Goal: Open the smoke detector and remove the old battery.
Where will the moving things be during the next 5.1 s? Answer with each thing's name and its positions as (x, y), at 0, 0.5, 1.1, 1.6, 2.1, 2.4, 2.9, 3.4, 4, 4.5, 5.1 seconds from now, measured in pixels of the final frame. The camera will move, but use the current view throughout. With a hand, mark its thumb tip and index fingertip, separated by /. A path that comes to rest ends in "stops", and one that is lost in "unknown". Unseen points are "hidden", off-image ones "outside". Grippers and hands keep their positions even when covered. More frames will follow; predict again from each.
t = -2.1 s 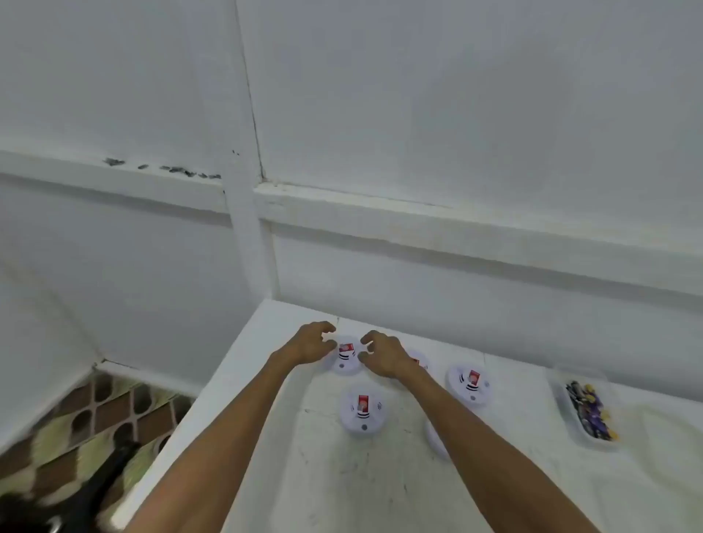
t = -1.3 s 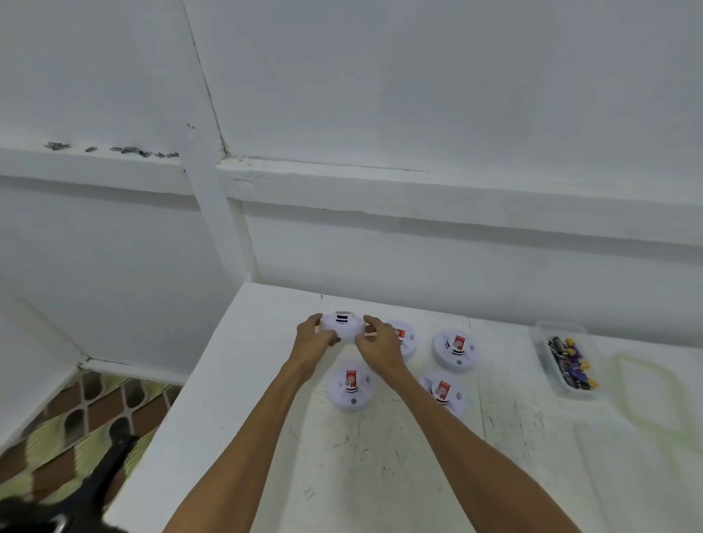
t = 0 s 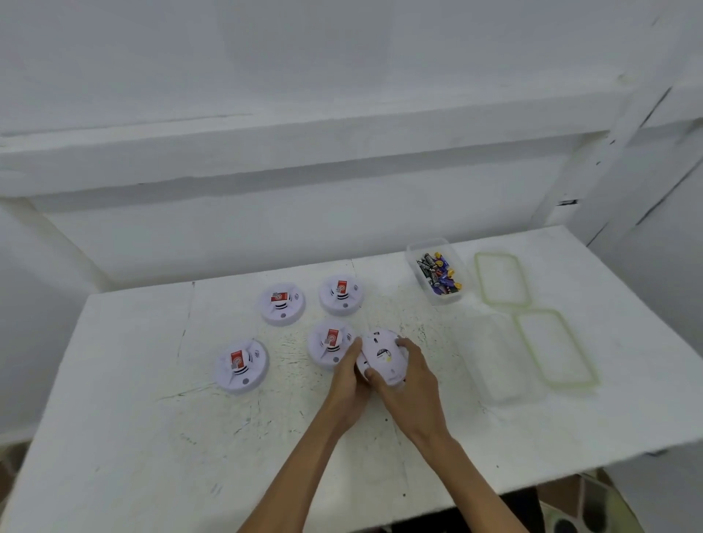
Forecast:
round white smoke detector: (382, 357) (383, 371) (380, 373) (377, 374) (377, 372) (375, 371) (378, 367) stops
white detector back cover: (382, 355) (385, 370) (383, 370) (396, 360) (425, 358) stops
left hand: (361, 342)/(383, 345) (359, 344)/(379, 343) (349, 351)/(373, 345) (359, 355)/(369, 345) (371, 363)/(363, 344) (371, 361)/(362, 342) (371, 362)/(362, 338) (373, 365)/(367, 341) (371, 365)/(366, 342) (373, 364)/(367, 341) (374, 373)/(371, 347)
right hand: (369, 371)/(397, 338) (374, 381)/(396, 353) (369, 384)/(391, 350) (388, 365)/(394, 362) (423, 365)/(432, 352) (420, 368)/(432, 350) (407, 359)/(406, 347) (400, 364)/(396, 350) (397, 348)/(393, 350) (367, 354)/(387, 349) (366, 347)/(378, 356)

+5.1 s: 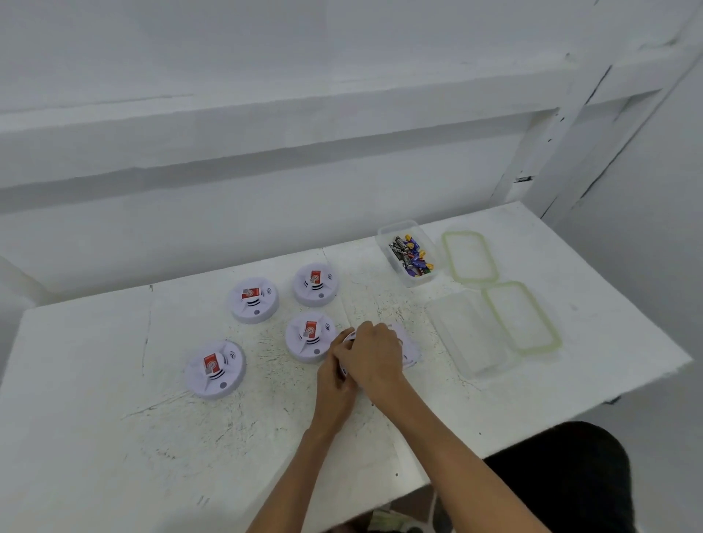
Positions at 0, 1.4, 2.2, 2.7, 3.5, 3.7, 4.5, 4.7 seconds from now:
round white smoke detector: (364, 355) (382, 337) (382, 332) stops
black and gold battery: hidden hidden (454, 302) (433, 298) (432, 306) stops
left hand: (357, 360)/(351, 334) (379, 338)/(378, 319) (378, 326)/(368, 308) (378, 325)/(368, 307) (370, 330)/(366, 308) stops
right hand: (348, 335)/(361, 343) (373, 308)/(377, 306) (457, 306)/(453, 301) (432, 301)/(431, 296) (399, 310)/(395, 313) (398, 312)/(393, 320) (386, 307)/(390, 323) (385, 305)/(390, 315)

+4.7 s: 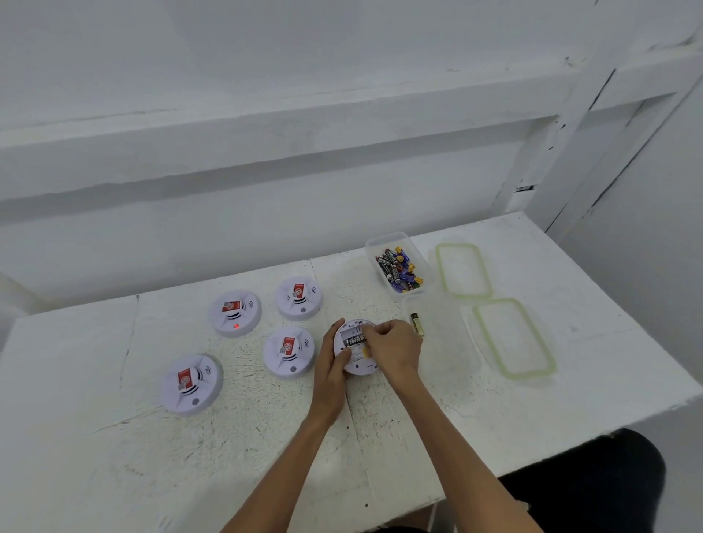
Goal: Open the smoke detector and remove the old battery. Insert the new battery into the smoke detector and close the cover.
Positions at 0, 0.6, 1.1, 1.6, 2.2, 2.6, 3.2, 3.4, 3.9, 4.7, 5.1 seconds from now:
black and silver battery: (356, 340) (439, 318) (420, 327) stops
black battery with white lettering: hidden hidden hidden hidden hidden hidden (410, 267) (387, 287) (360, 325) (347, 340) (345, 340)
right hand: (364, 323)/(370, 334) (438, 316)/(443, 316) (433, 336)/(423, 330) (421, 295)/(412, 290) (401, 281)/(401, 273) (399, 276)/(404, 273) (402, 259)/(393, 256) (375, 286)/(375, 277) (351, 330)/(357, 322) (350, 347)/(363, 320) (347, 348)/(357, 320)

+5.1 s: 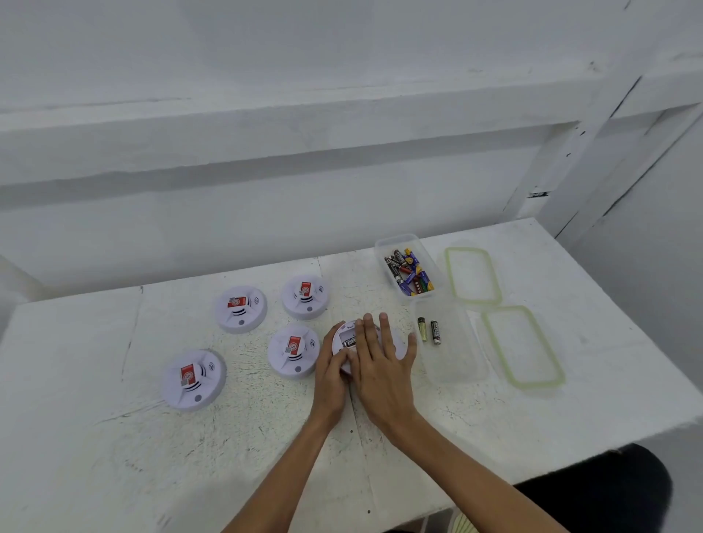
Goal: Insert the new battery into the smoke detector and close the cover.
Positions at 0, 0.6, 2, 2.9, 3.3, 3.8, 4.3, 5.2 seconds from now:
black battery with white lettering: (351, 342) (358, 340) (362, 343) stops
blue and yellow battery: hidden hidden hidden hidden (406, 273) (369, 309) (357, 326) (362, 332)
right hand: (354, 350)/(365, 322) (366, 345)/(366, 320) (375, 321)/(374, 317) (416, 288)/(421, 274) (412, 275)/(411, 268) (357, 301)/(370, 304) (342, 320)/(353, 329) (346, 333)/(367, 312)

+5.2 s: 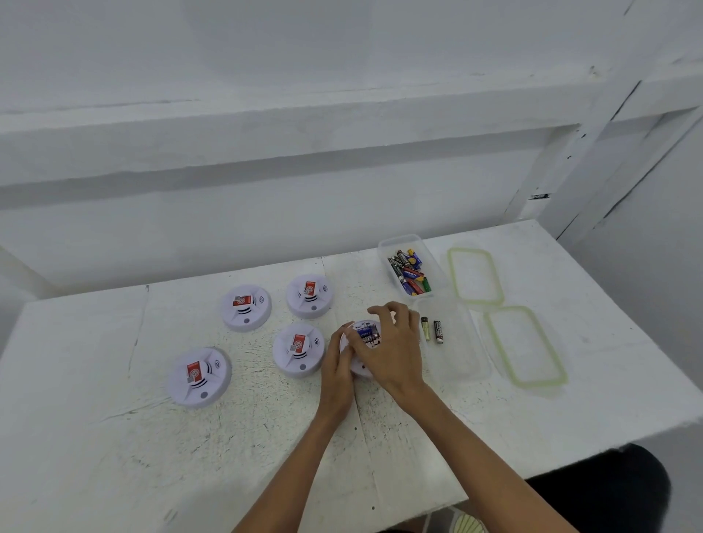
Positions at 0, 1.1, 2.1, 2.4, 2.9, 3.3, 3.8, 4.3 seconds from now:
white detector back cover: hidden hidden (393, 340) (392, 342) (378, 342) (364, 342) stops
black battery with white lettering: (370, 340) (366, 342) (352, 336) (350, 336) (354, 338) hidden hidden hidden
blue and yellow battery: (367, 331) (365, 334) (347, 328) (346, 328) (348, 331) hidden hidden hidden
left hand: (348, 340)/(355, 324) (350, 340)/(353, 325) (334, 343)/(329, 324) (335, 342)/(329, 322) (341, 341)/(337, 321) (342, 341)/(341, 322) (343, 340)/(338, 322) (348, 337)/(344, 320)
right hand: (351, 331)/(371, 311) (393, 325)/(380, 319) (378, 364)/(387, 348) (385, 353)/(405, 332) (369, 347)/(397, 318) (354, 354)/(377, 320) (349, 366)/(379, 323) (382, 345)/(386, 328)

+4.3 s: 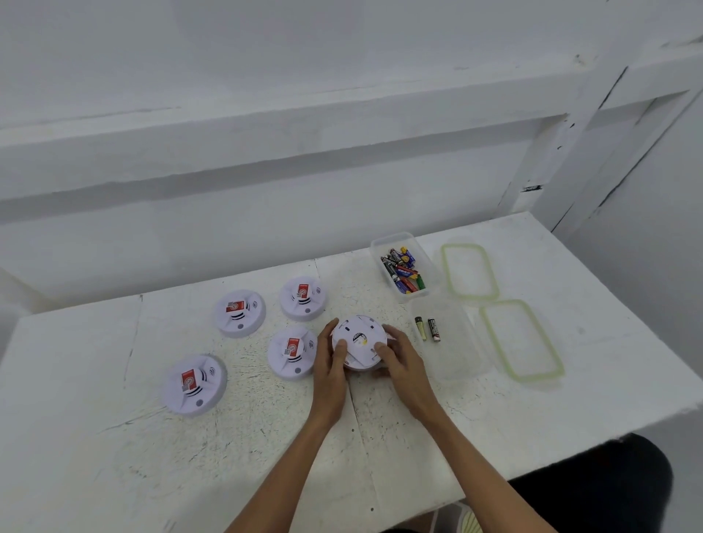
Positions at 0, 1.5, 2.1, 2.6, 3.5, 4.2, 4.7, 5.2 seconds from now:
round white smoke detector: (359, 343) (362, 343) (363, 342) (362, 343) (370, 335) stops
left hand: (342, 338)/(338, 321) (339, 339)/(342, 322) (342, 339)/(344, 321) (340, 342)/(344, 322) (360, 343)/(350, 318) (368, 354)/(346, 321) stops
right hand: (375, 345)/(380, 327) (355, 347)/(376, 324) (350, 340)/(379, 333) (341, 339)/(382, 324) (383, 344)/(386, 328) (386, 328)/(376, 324) stops

